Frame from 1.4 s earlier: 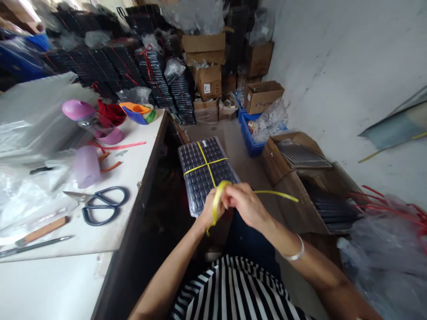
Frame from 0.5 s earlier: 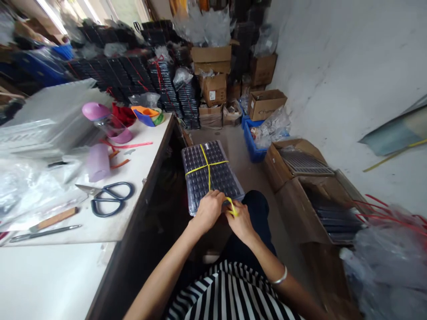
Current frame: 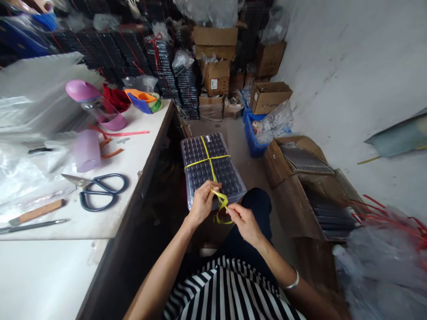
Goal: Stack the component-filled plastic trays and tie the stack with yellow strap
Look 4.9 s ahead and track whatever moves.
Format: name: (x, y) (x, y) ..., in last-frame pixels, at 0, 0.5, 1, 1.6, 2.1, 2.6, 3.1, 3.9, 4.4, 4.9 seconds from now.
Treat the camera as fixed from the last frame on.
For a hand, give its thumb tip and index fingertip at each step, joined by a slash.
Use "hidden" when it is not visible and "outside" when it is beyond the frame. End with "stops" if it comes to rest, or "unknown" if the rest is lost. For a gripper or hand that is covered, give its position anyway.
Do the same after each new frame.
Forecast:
yellow strap: (217, 189) (214, 181) (216, 177) (215, 183) (214, 187) (215, 184) (212, 178) (217, 191) (215, 188) (218, 196)
left hand: (217, 188)/(222, 194) (216, 178)/(217, 191) (219, 177)/(217, 189) (218, 192)/(220, 187) (214, 191)/(219, 192) (212, 195)/(219, 183) (211, 194)/(220, 191) (212, 194)/(214, 199) (219, 198)/(216, 203) (218, 205)/(223, 210)
right hand: (229, 209)/(226, 215) (229, 209)/(224, 212) (251, 196)/(258, 177) (232, 211)/(225, 199) (221, 207)/(213, 201) (222, 189)/(220, 191) (216, 200)/(214, 202) (228, 201)/(235, 204) (225, 200)/(225, 203) (225, 217)/(221, 223)

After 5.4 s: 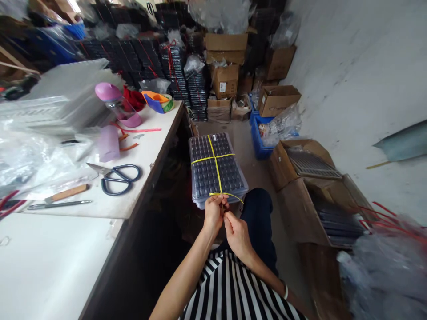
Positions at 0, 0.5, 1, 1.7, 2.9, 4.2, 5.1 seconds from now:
yellow strap: (221, 189) (220, 187) (220, 185) (219, 177) (219, 179) (218, 183) (205, 182)
left hand: (225, 191)/(228, 197) (217, 198)/(219, 200) (220, 198)/(218, 205) (228, 188)/(229, 193) (220, 191)/(227, 189) (217, 197)/(220, 201) unknown
right hand: (227, 218)/(223, 225) (226, 196)/(223, 198) (225, 191)/(228, 203) (235, 187)/(229, 181) (227, 192)/(225, 194) (228, 181)/(223, 182) (136, 184)/(130, 185)

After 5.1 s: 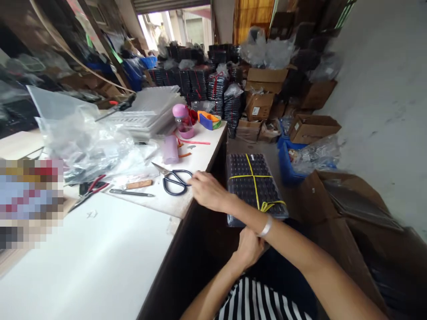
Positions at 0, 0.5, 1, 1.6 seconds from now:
yellow strap: (258, 198) (258, 198) (268, 199) (282, 201)
dark-handled scissors: (170, 177) (228, 217) (292, 238) (288, 232)
right hand: (199, 188)/(192, 187) (229, 237)/(231, 202) (291, 241)/(287, 239) (287, 233)/(284, 234)

